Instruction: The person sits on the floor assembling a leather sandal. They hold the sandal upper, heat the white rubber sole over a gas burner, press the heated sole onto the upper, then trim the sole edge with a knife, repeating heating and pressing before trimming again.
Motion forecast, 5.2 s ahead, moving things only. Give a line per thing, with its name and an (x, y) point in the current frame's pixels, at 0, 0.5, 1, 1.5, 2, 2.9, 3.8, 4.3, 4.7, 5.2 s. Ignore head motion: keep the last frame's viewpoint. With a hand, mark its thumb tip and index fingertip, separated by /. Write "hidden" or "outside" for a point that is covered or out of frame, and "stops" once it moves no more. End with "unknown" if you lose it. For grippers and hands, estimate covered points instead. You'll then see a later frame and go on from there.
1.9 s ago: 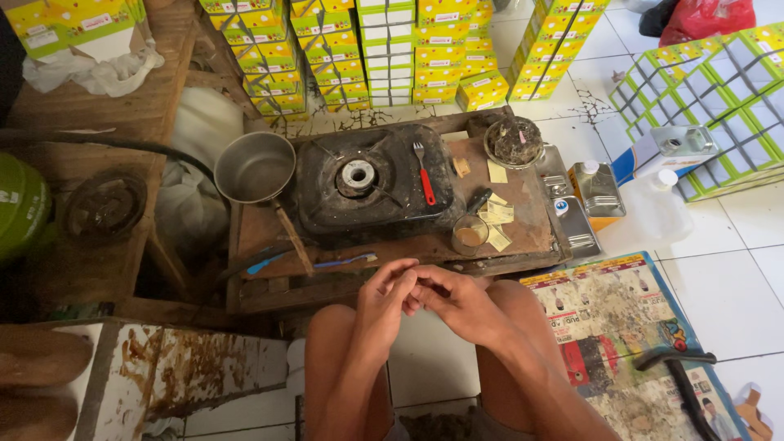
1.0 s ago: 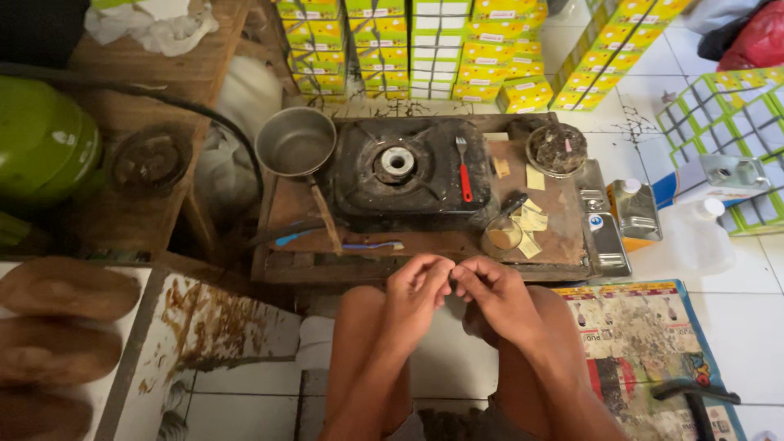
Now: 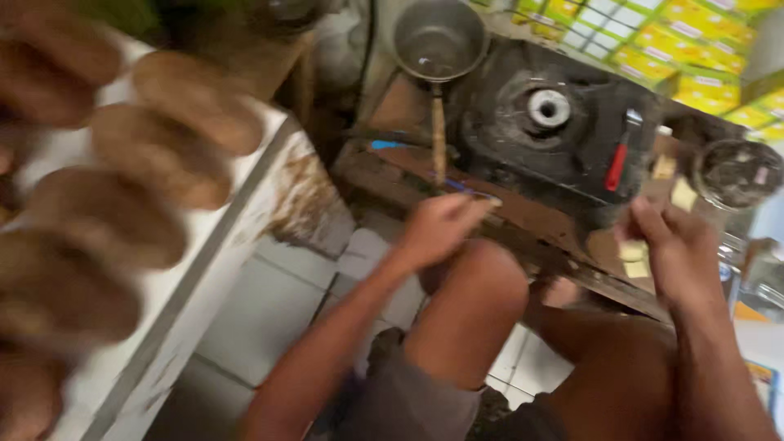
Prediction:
white rubber sole: hidden (377, 259) (379, 261) (374, 263) (383, 277) (414, 266) (551, 78) (464, 277) (474, 286) (446, 289)
tan leather sandal upper on a last: (27, 394) hidden hidden hidden hidden (46, 307) (636, 242) (633, 184) (581, 57) (614, 234)
left hand: (484, 208)/(465, 222) (375, 275)/(373, 247) (379, 275)/(374, 255) (382, 274)/(373, 258) (394, 265)/(396, 263) (389, 273)/(408, 260) (549, 96)/(556, 33) (496, 268)/(502, 228) (478, 299)/(485, 240) (637, 263)/(601, 208)
right hand: (638, 199)/(621, 223) (674, 121)/(680, 126) (671, 150)/(666, 147) (662, 163)/(670, 141) (690, 111)/(707, 90) (18, 417)/outside (753, 237)/(680, 188) (704, 142)/(690, 143) outside/(625, 26) (720, 264)/(658, 245)

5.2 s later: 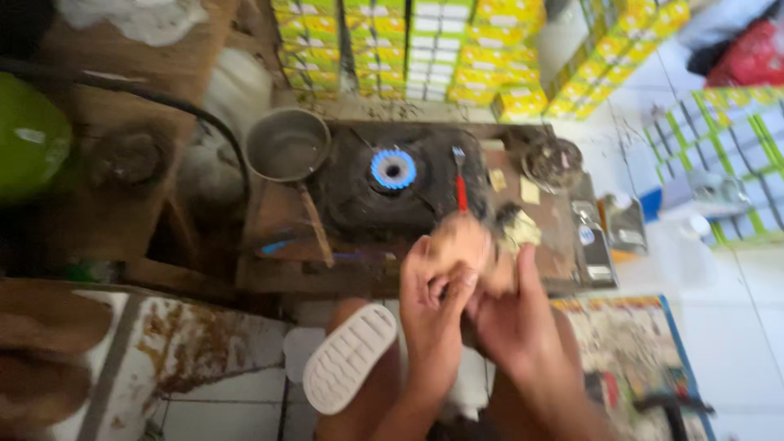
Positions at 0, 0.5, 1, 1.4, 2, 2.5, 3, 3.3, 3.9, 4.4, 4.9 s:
white rubber sole: (350, 358) (350, 358) (350, 358) (350, 358) (350, 358) (350, 358) (355, 368) (347, 222) (353, 147) (384, 264) (328, 254)
tan leather sandal upper on a last: (468, 254) outside outside outside outside outside (535, 368) (493, 263) (465, 209) (387, 157) (397, 160)
left hand: (469, 279)/(435, 245) outside outside outside outside outside (355, 370)/(327, 337) (317, 228)/(341, 221) (362, 156)/(309, 128) (375, 282)/(377, 270) (336, 266)/(335, 240)
right hand: (533, 252)/(492, 253) outside outside outside outside outside (570, 336)/(506, 330) (520, 227)/(473, 234) (473, 186)/(462, 180) (370, 137)/(390, 139) (387, 160)/(404, 151)

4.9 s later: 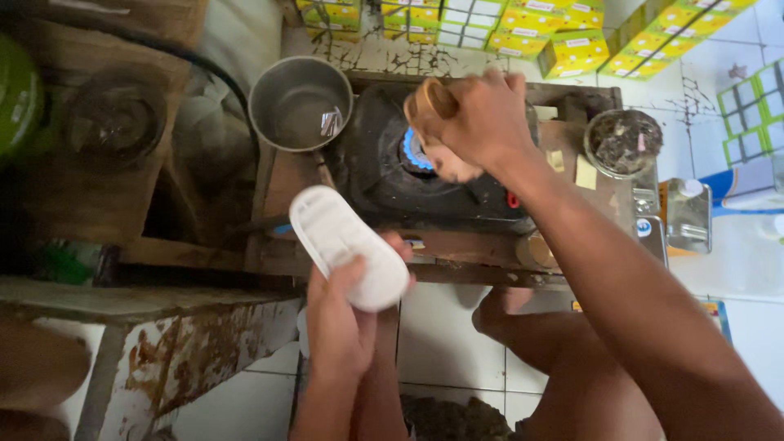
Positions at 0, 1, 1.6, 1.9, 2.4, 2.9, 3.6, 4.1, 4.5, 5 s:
white rubber sole: (349, 247) (408, 141) (399, 296) (392, 293) (458, 429) outside outside outside stops
tan leather sandal upper on a last: (439, 129) (486, 151) (415, 121) (462, 179) outside outside outside outside outside outside
left hand: (359, 266)/(358, 231) (404, 156)/(395, 127) (386, 297)/(392, 258) (334, 280)/(379, 239) (409, 392)/(447, 348) outside outside outside outside outside
right hand: (426, 128)/(448, 117) (493, 135)/(497, 143) (399, 113)/(420, 106) (461, 154)/(455, 150) outside/(533, 390) outside outside outside outside outside

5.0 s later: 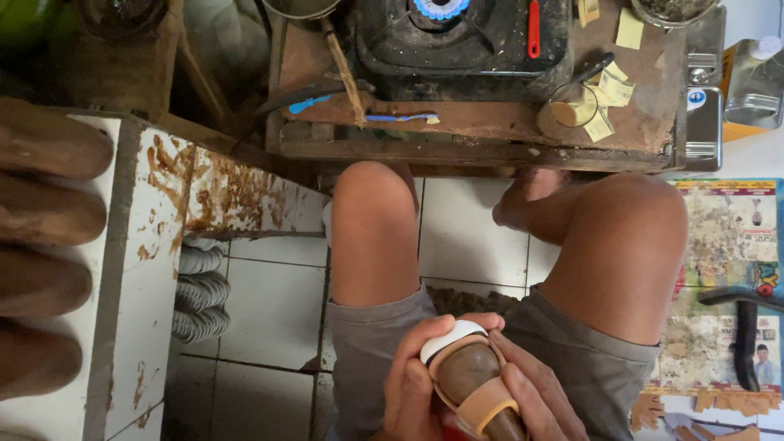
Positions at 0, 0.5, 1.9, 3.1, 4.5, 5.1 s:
white rubber sole: (450, 336) (453, 340) (548, 365) (497, 413) (516, 227) (516, 268)
tan leather sandal upper on a last: (477, 388) (481, 390) (576, 421) outside (524, 204) (505, 304)
left hand: (400, 365)/(445, 321) (406, 367)/(456, 329) (499, 439)/(528, 359) (456, 420)/(488, 417) (541, 235)/(530, 175) (537, 397)/(507, 303)
right hand: (492, 401)/(516, 360) (525, 385)/(516, 345) outside/(558, 429) outside/(536, 423) (556, 246)/(563, 209) (506, 362)/(488, 314)

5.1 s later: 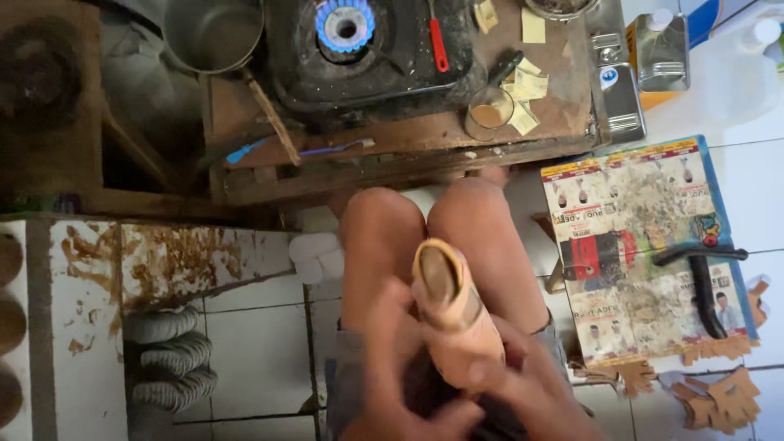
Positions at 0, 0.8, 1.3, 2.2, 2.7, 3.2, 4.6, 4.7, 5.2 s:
white rubber sole: (448, 280) (458, 333) (466, 333) (443, 312) (461, 318) (464, 324) (464, 313) (463, 312) (483, 313)
tan leather sandal upper on a last: (454, 312) (446, 379) (447, 377) (433, 351) (437, 333) (434, 330) (437, 325) (435, 324) (473, 358)
black cobbler's hammer: (701, 273) (701, 273) (701, 273) (731, 281) (625, 410) (539, 282) (574, 348) (577, 365) (640, 346)
left hand: (488, 402)/(438, 318) (441, 393)/(449, 313) (453, 398)/(448, 317) (476, 349)/(410, 286) (405, 314)/(422, 265) (410, 307)/(435, 266) (403, 286)/(429, 257) (392, 285)/(422, 258) (365, 300)/(428, 297)
right hand: (471, 368)/(452, 321) (494, 373)/(482, 323) (510, 371)/(495, 330) (706, 282)/(701, 278) (583, 389)/(575, 384) (506, 284)/(474, 276) (538, 369)/(504, 356) (546, 380)/(511, 363) (619, 352)/(553, 319)

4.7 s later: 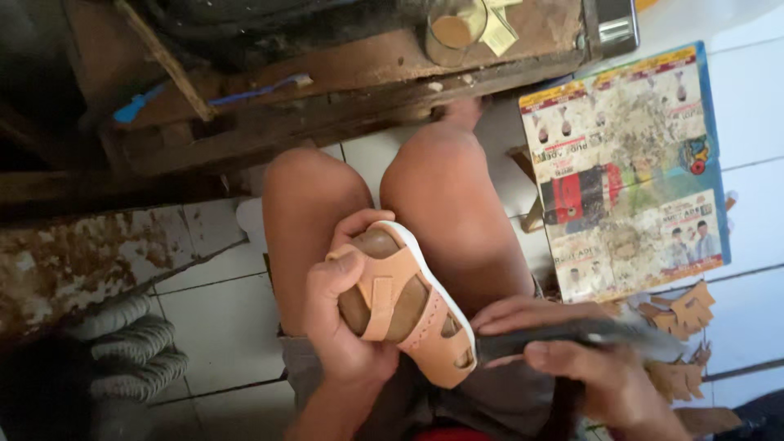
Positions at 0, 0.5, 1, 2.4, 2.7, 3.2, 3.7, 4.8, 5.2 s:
white rubber sole: (436, 287) (461, 290) (432, 257) (452, 274) (450, 268) (445, 265) (434, 245) (451, 255) (447, 244)
tan leather sandal upper on a last: (403, 306) (451, 348) (419, 290) (414, 304) (413, 300) (408, 298) (398, 290) (413, 289) (419, 283)
black cobbler's hammer: (576, 339) (648, 318) (549, 198) (577, 276) (587, 295) (580, 310) (569, 340) (573, 260) (585, 249)
left hand: (343, 266)/(380, 223) (306, 294)/(391, 278) (440, 314)/(424, 262) (400, 276)/(420, 259) (398, 265)/(419, 250) (381, 253)/(411, 242) (398, 263)/(408, 247) (413, 271)/(415, 245) (439, 282)/(428, 243)
right hand: (537, 352)/(495, 330) (628, 322)/(544, 281) (519, 222)/(467, 232) (510, 299)/(481, 280) (524, 317)/(495, 295) (529, 330)/(492, 310) (493, 334)/(472, 300) (525, 275)/(486, 267) (534, 277)/(490, 264)

